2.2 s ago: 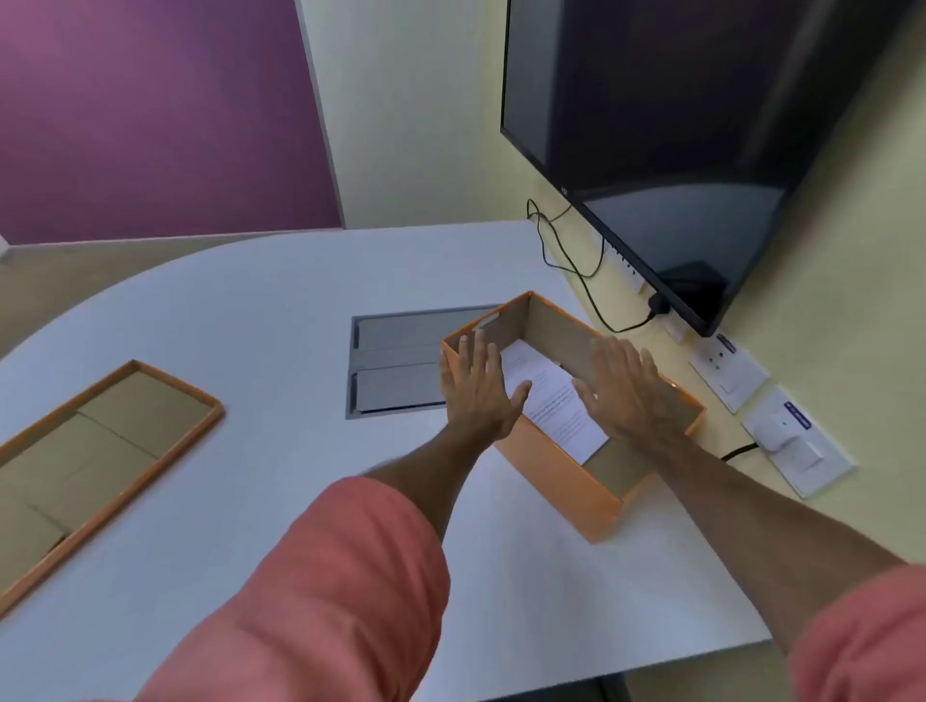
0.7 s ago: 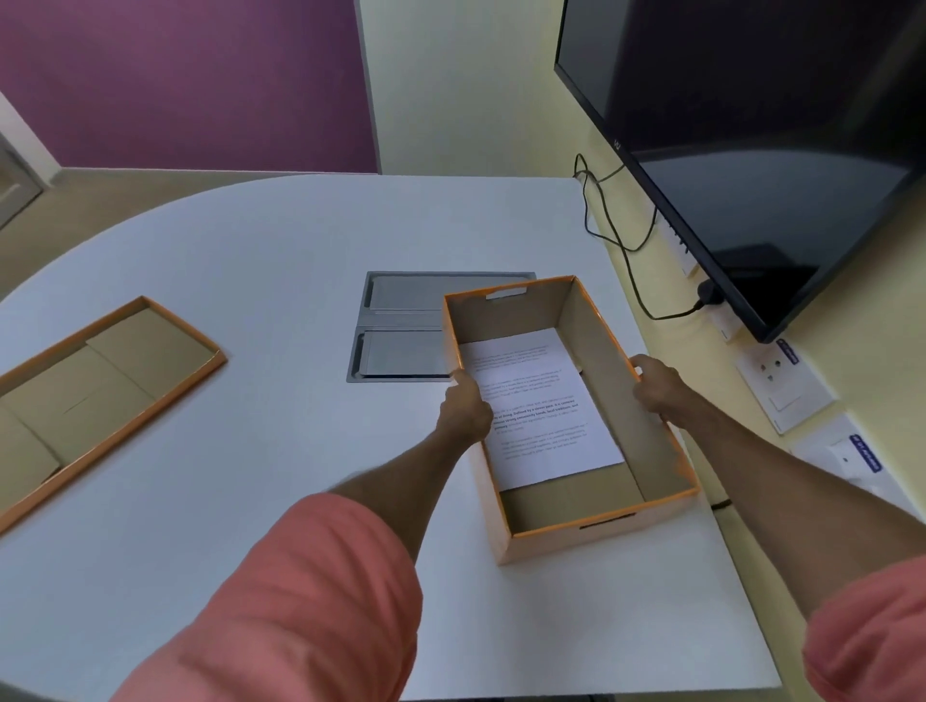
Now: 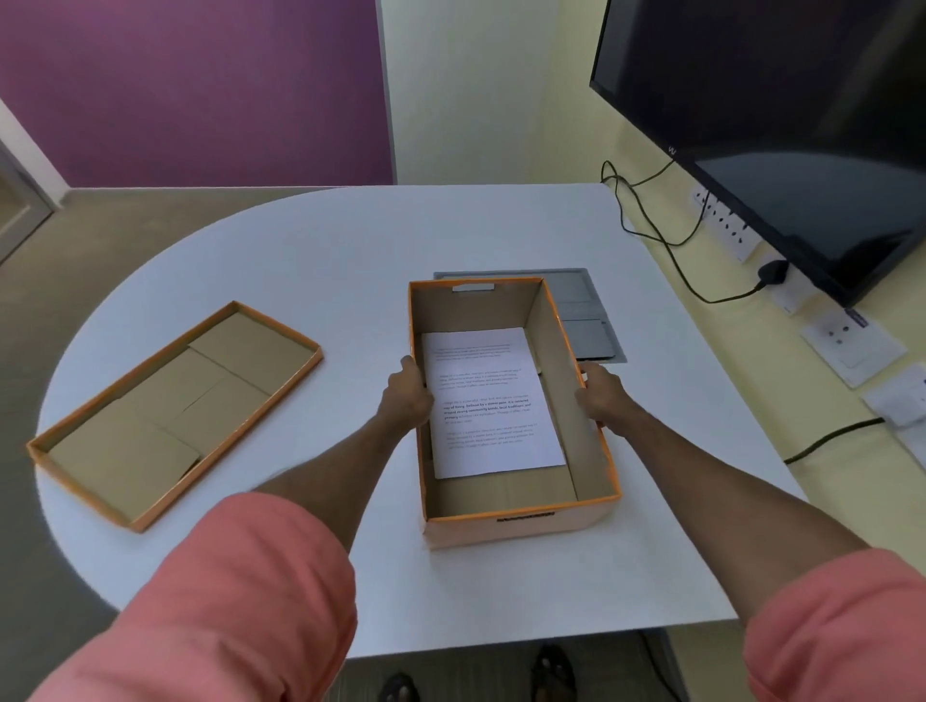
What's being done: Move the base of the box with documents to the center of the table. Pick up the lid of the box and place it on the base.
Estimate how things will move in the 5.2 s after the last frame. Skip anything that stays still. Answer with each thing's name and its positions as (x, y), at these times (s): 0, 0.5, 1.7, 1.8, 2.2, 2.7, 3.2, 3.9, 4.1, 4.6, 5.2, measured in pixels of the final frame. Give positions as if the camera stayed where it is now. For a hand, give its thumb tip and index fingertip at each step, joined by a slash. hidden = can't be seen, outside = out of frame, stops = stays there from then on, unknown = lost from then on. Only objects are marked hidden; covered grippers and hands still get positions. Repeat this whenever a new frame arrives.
orange cardboard box base with documents: (509, 410) (501, 431) (499, 417) stops
orange cardboard box lid: (176, 412) (176, 412) (176, 412) (176, 412) (176, 412) (197, 415) (235, 413) (256, 418) (259, 415) (296, 351) (376, 337)
left hand: (417, 395)/(413, 373) (406, 417)/(406, 394) (316, 379)/(295, 348) (286, 374)/(266, 342) (166, 383)/(153, 354) (174, 419)/(170, 393) (210, 426)/(210, 406) (173, 402)/(168, 397) (169, 403)/(169, 398) (188, 357)/(189, 340) (282, 272)/(276, 263)
right hand: (587, 393)/(577, 377) (581, 420)/(569, 404) (367, 360)/(390, 317) (329, 355)/(354, 313) (212, 378)/(241, 342) (204, 424)/(231, 397) (271, 415)/(272, 390) (302, 411)/(319, 399) (319, 404)/(324, 392) (364, 329)/(369, 314) (454, 344)/(452, 338)

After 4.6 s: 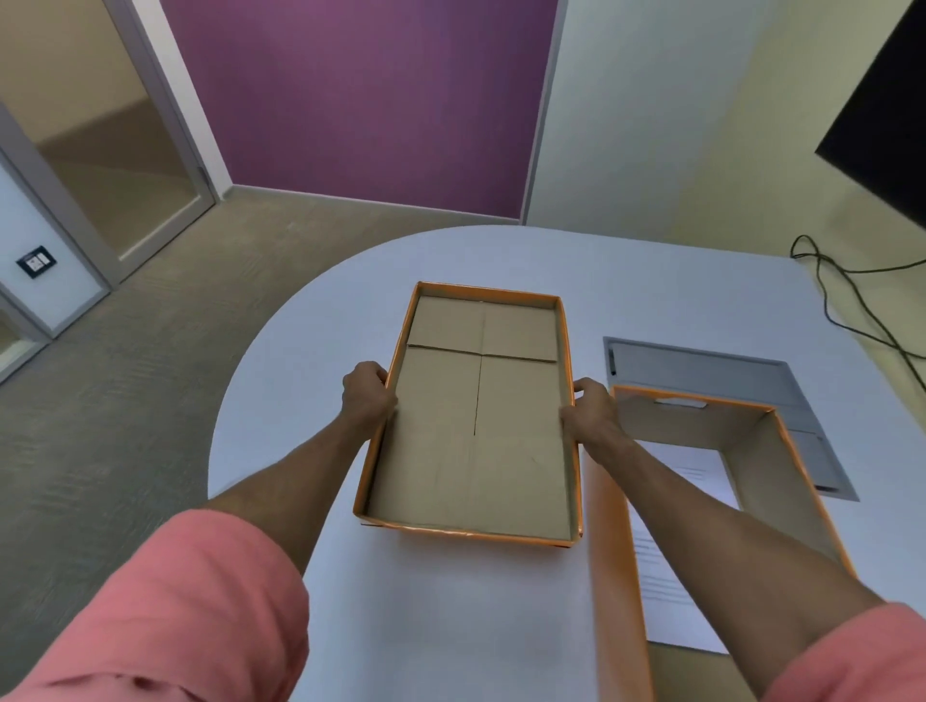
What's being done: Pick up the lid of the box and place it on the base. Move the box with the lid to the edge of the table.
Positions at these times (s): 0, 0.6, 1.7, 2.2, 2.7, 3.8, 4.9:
orange cardboard box lid: (475, 412) (617, 438) (828, 442) (774, 398) (759, 460) (751, 567) (762, 590)
left hand: (382, 406)/(384, 387) (552, 358)/(537, 343) (801, 320)/(755, 326) (645, 327)/(609, 361) (630, 393)/(618, 412) (652, 489)/(624, 463) (676, 573)/(640, 535)
right hand: (571, 412)/(572, 392) (694, 460)/(686, 450) (862, 310)/(868, 325) outside/(903, 305) (861, 401)/(832, 425) (827, 531)/(810, 531) (827, 608)/(854, 565)

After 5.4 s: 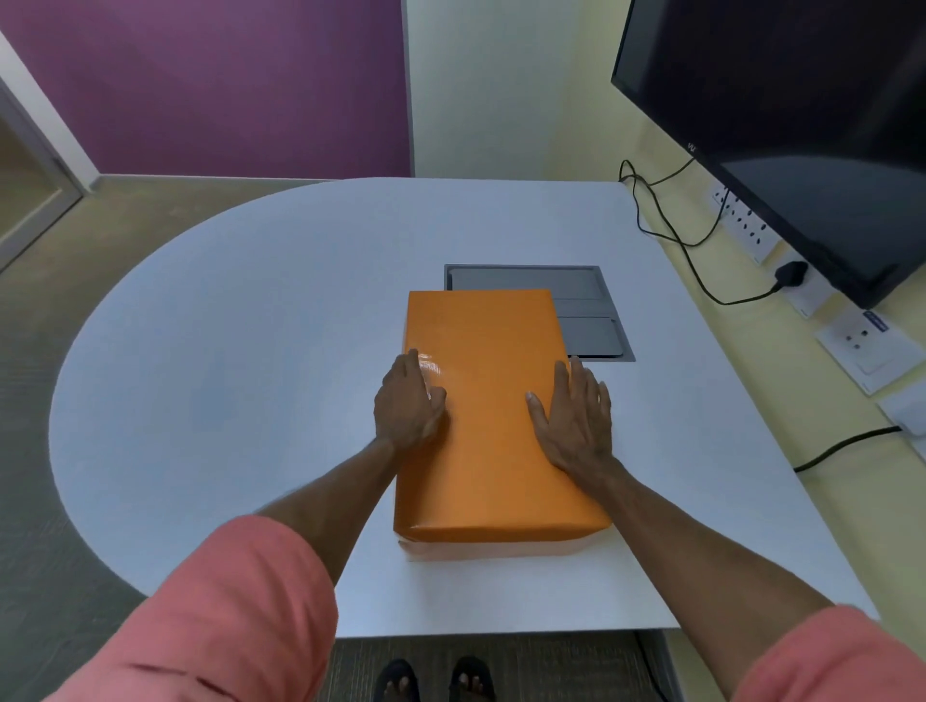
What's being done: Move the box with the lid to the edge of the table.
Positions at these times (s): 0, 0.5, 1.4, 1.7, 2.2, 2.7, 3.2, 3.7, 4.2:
orange cardboard box base with documents: (499, 550) (499, 550) (499, 550) (498, 549) (543, 543) (686, 563) (777, 605) (807, 613) (803, 614)
orange cardboard box lid: (495, 412) (493, 414) (495, 416) (495, 417) (552, 408) (674, 421) (753, 459) (774, 463) (773, 464)
left hand: (440, 385)/(416, 354) (460, 354)/(443, 335) (429, 397)/(387, 377) (430, 405)/(406, 392) (485, 386)/(458, 373) (610, 405)/(576, 397) (690, 436)/(644, 425) (719, 444)/(668, 433) (718, 444)/(669, 433)
right hand: (532, 394)/(561, 364) (506, 349)/(531, 322) (540, 377)/(580, 379) (539, 389)/(559, 405) (603, 383)/(615, 401) (734, 396)/(734, 416) (813, 432)/(810, 449) (837, 433)/(838, 443) (832, 431)/(839, 442)

